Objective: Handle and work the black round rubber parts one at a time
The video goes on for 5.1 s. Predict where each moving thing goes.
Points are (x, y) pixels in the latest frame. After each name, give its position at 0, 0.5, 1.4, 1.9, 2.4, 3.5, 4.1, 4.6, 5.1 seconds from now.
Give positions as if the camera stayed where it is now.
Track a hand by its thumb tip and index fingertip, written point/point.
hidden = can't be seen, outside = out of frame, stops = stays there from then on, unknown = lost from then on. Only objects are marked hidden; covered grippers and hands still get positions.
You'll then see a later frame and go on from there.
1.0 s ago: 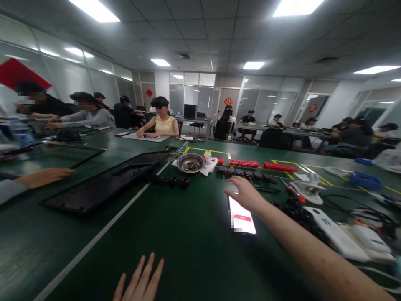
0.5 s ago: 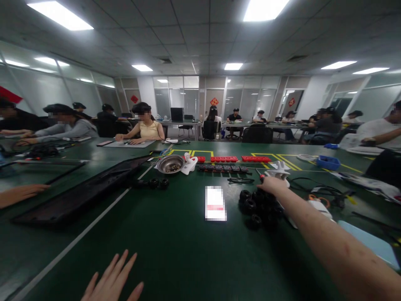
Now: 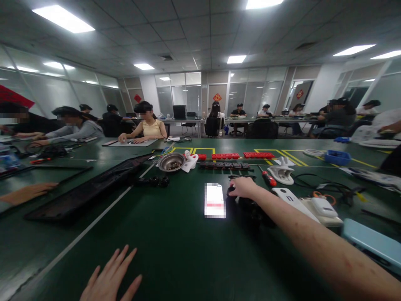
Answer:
black round rubber part: (233, 191) (228, 270) (222, 217) (224, 221) (222, 219) (222, 224) stops
left hand: (136, 276)/(134, 251) (188, 270)/(193, 243) (216, 212)/(219, 214) (217, 213)/(219, 217) (215, 211)/(218, 216) (219, 212)/(223, 222) (216, 208)/(219, 215) stops
right hand: (230, 190)/(232, 187) (230, 275)/(215, 260) (220, 222)/(219, 216) (221, 229)/(220, 215) (222, 227)/(221, 214) (222, 233)/(219, 217) (224, 231)/(219, 210) stops

